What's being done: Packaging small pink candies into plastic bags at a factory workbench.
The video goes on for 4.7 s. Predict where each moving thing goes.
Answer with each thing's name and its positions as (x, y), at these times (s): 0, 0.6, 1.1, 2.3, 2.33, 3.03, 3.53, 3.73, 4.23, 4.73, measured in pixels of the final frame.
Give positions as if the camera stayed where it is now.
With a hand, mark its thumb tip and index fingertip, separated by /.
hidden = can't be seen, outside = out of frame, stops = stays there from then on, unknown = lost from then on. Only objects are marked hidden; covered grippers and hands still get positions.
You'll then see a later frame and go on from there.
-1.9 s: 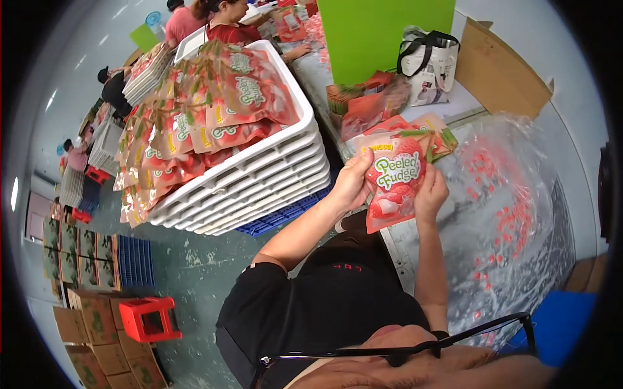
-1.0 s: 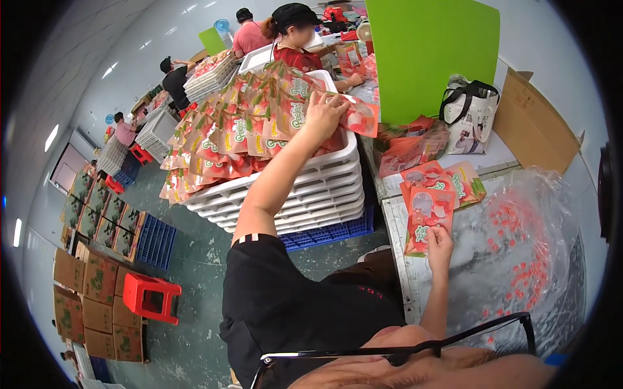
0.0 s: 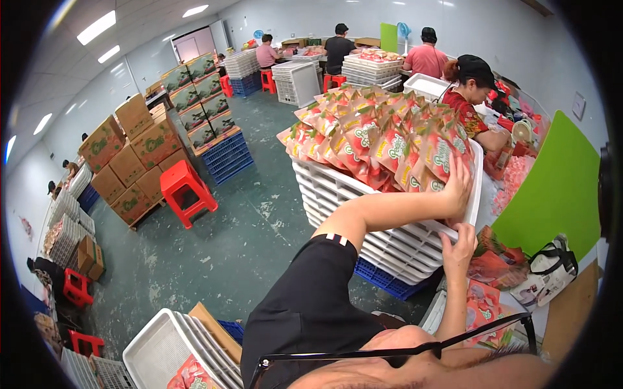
red Peeled Fudge pouch: (443, 160) (448, 173) (454, 175) stops
red Peeled Fudge pouch: (475, 321) (475, 321) (466, 324) (447, 347) (448, 351) (421, 380) (426, 376) (420, 376) (425, 380) outside
left hand: (467, 204)/(470, 179) (458, 219)/(464, 198) (463, 296)/(468, 291) (424, 367)/(422, 363) (424, 369)/(422, 365) (389, 374)/outside (404, 364)/(426, 369) (400, 362)/(423, 367) (402, 365)/(428, 369) (407, 374)/(437, 380)
right hand: (445, 236)/(455, 229) (447, 237)/(459, 231) (435, 329)/(439, 327) (405, 369)/(416, 367) (403, 366)/(414, 365) (397, 373)/(394, 373) outside outside outside outside

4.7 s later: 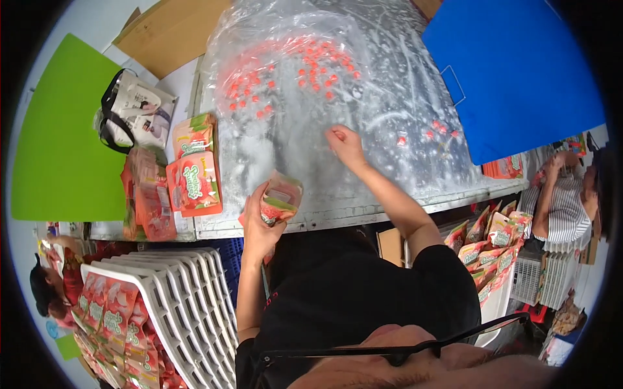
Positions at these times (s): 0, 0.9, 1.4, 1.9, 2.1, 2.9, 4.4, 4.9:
red Peeled Fudge pouch: (277, 204) (278, 189) (269, 192) (265, 199) (264, 204) hidden (254, 184) (250, 199)
handful of pink candies: (338, 137) (297, 169) hidden hidden hidden hidden hidden hidden
handful of pink candies: hidden (315, 86) (324, 82) (340, 126) (352, 150) (331, 158) hidden hidden
handful of pink candies: hidden hidden hidden hidden hidden (250, 102) (250, 102) (270, 114)
left hand: (283, 220)/(268, 184) (296, 199)/(270, 170) (282, 205)/(250, 177) (278, 212)/(246, 185) (276, 217)/(248, 189) unknown
right hand: (326, 134)/(328, 136) (299, 154)/(287, 150) (315, 99)/(320, 79) (333, 132)/(334, 115) (395, 122)/(389, 110) (326, 167)/(320, 151) (255, 144)/(254, 120) (266, 126)/(264, 114)

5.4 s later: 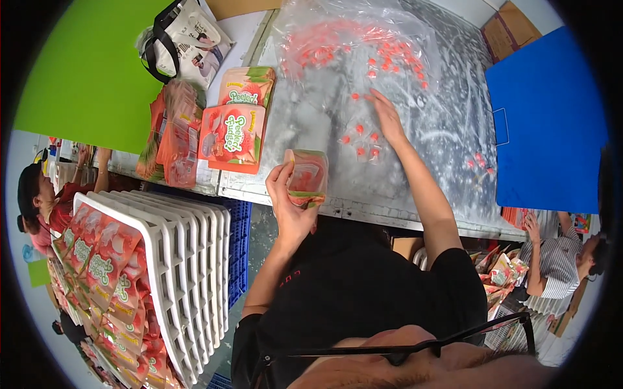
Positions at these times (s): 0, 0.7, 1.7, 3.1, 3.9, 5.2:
red Peeled Fudge pouch: (306, 180) (300, 182) (312, 168) (320, 169) (319, 169) (313, 183)
handful of pink candies: (361, 139) (359, 142) (343, 183) hidden hidden hidden
left hand: (317, 197)/(292, 162) (311, 196)/(285, 165) (325, 181)/(292, 153) (327, 198)/(300, 133) (338, 180)/(330, 156) (298, 167)/(302, 159)
right hand: (379, 100)/(368, 94) (359, 147)/(355, 128) (335, 178)/(338, 173) (350, 182)/(345, 179) (350, 183)/(338, 181) (323, 154)/(319, 147)

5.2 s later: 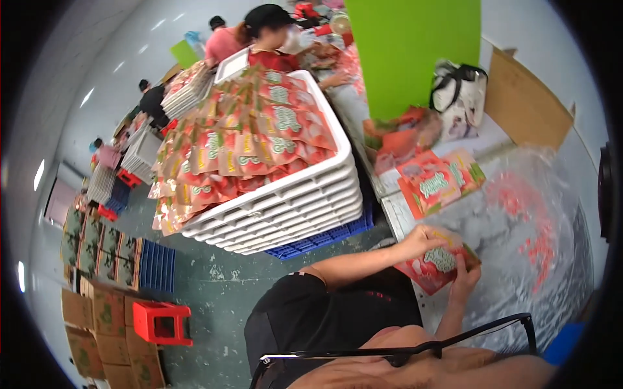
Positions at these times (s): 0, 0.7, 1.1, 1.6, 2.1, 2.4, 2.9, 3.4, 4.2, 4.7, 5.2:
red Peeled Fudge pouch: (438, 261) (425, 219) (387, 170) (251, 88) (320, 105) (303, 83) stops
red Peeled Fudge pouch: (430, 181) (430, 181) (430, 181) (430, 181) (430, 181) (430, 181) (425, 171) (425, 173) (444, 226) (430, 239) (419, 244)
left hand: (445, 242)/(449, 242) (412, 188)/(425, 191) (359, 122)/(367, 127) (286, 61)/(282, 56) (291, 83)/(286, 75) (303, 75)/(296, 62) (426, 189)/(423, 186) (424, 193)/(422, 195) (437, 250)/(434, 247) (436, 259)/(433, 257) (444, 272)/(444, 268)
right hand: (460, 253)/(462, 248) (455, 190)/(451, 190) (444, 157)/(439, 160) (445, 219)/(442, 223) (455, 228)/(452, 231) (483, 232)/(480, 232) (543, 233)/(548, 231) (520, 229)/(527, 226) (443, 268)/(452, 255) (425, 276)/(429, 270) (412, 278)/(414, 269)

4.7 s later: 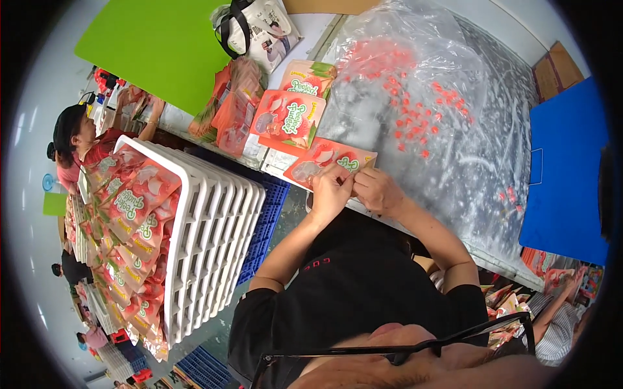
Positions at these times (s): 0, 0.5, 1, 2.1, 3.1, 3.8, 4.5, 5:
red Peeled Fudge pouch: (329, 165) (325, 181) (355, 200) (343, 204) (326, 188) (331, 174) (334, 177) (365, 162)
handful of pink candies: (411, 131) (411, 131) (411, 131) (406, 136) (384, 164) (381, 169) hidden hidden
left hand: (350, 176)/(346, 177) (367, 182)/(362, 179) (344, 214)/(357, 172) (334, 219)/(339, 178) (319, 209)/(318, 171) (333, 197)/(334, 159) (358, 191)/(344, 153) (349, 181)/(332, 142)
right hand: (356, 196)/(354, 189) (346, 209)/(341, 200) (378, 188)/(372, 183) (392, 142)/(396, 122) (392, 158)/(385, 143) (376, 172)/(375, 160) (357, 155)/(355, 150) (397, 118)/(403, 105)

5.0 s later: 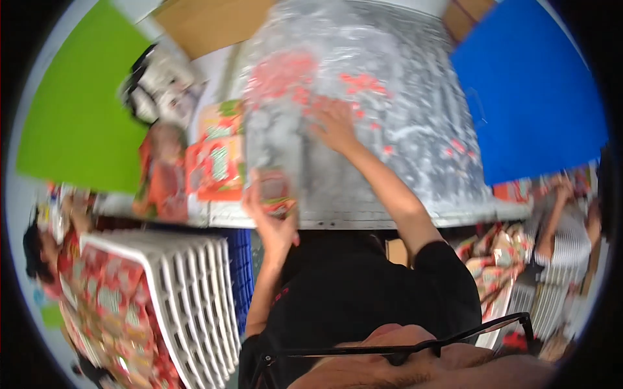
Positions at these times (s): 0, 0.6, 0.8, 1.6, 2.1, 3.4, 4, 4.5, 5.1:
red Peeled Fudge pouch: (275, 194) (269, 206) (268, 208) (260, 210) (261, 207) (283, 193) (284, 199) stops
handful of pink candies: (326, 115) (332, 154) (325, 153) (331, 151) (311, 154) hidden hidden hidden hidden
left hand: (288, 205)/(255, 178) (282, 216)/(251, 192) (281, 218)/(249, 194) (276, 221)/(242, 198) (275, 217)/(244, 197) (297, 207)/(264, 178) (296, 214)/(269, 184) stops
right hand: (313, 124)/(315, 109) (353, 141)/(347, 129) (338, 156)/(332, 138) (351, 132)/(338, 128) (306, 161)/(303, 149) (314, 123)/(318, 105) (372, 115)/(362, 118) (373, 116)/(363, 113) (372, 111)/(359, 112)

